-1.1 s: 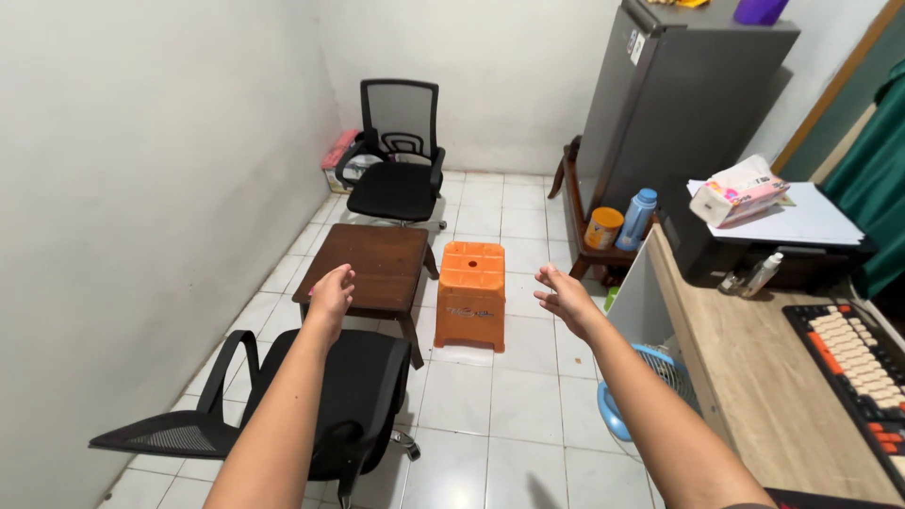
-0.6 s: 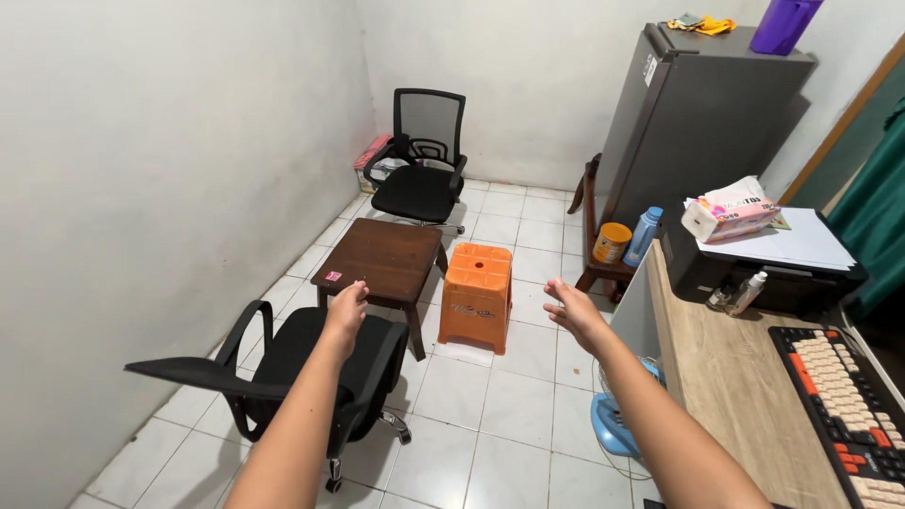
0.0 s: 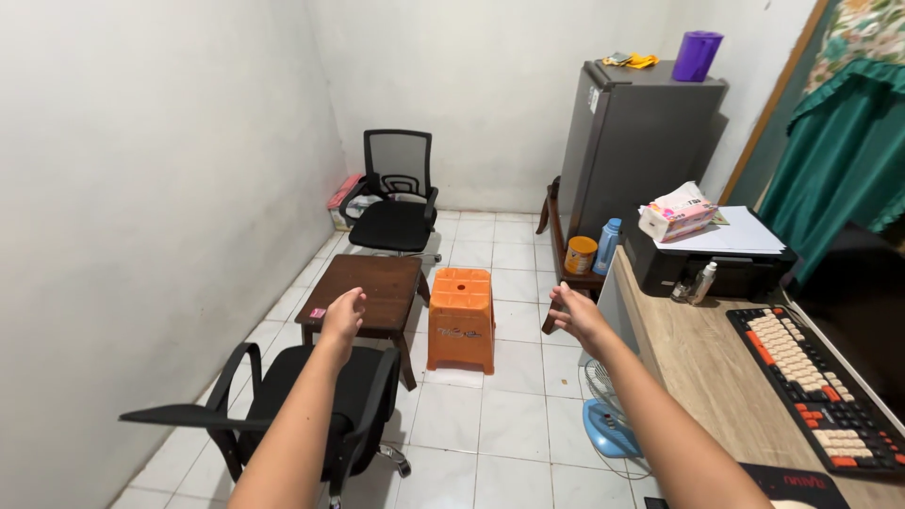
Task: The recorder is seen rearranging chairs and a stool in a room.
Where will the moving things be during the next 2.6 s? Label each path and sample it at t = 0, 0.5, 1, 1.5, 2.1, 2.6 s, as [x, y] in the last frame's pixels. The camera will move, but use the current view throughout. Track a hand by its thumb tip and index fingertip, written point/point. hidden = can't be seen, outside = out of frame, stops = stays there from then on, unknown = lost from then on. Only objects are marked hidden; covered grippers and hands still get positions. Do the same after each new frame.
left hand: [357, 290]/[366, 292] [389, 295]/[398, 299] [448, 307]/[455, 307] [502, 292]/[507, 294] [465, 324]/[470, 327] [399, 347]/[408, 348]
right hand: [563, 284]/[554, 289] [603, 319]/[594, 321] [679, 370]/[663, 368] [758, 376]/[734, 372] [702, 371]/[680, 369] [612, 342]/[598, 344]

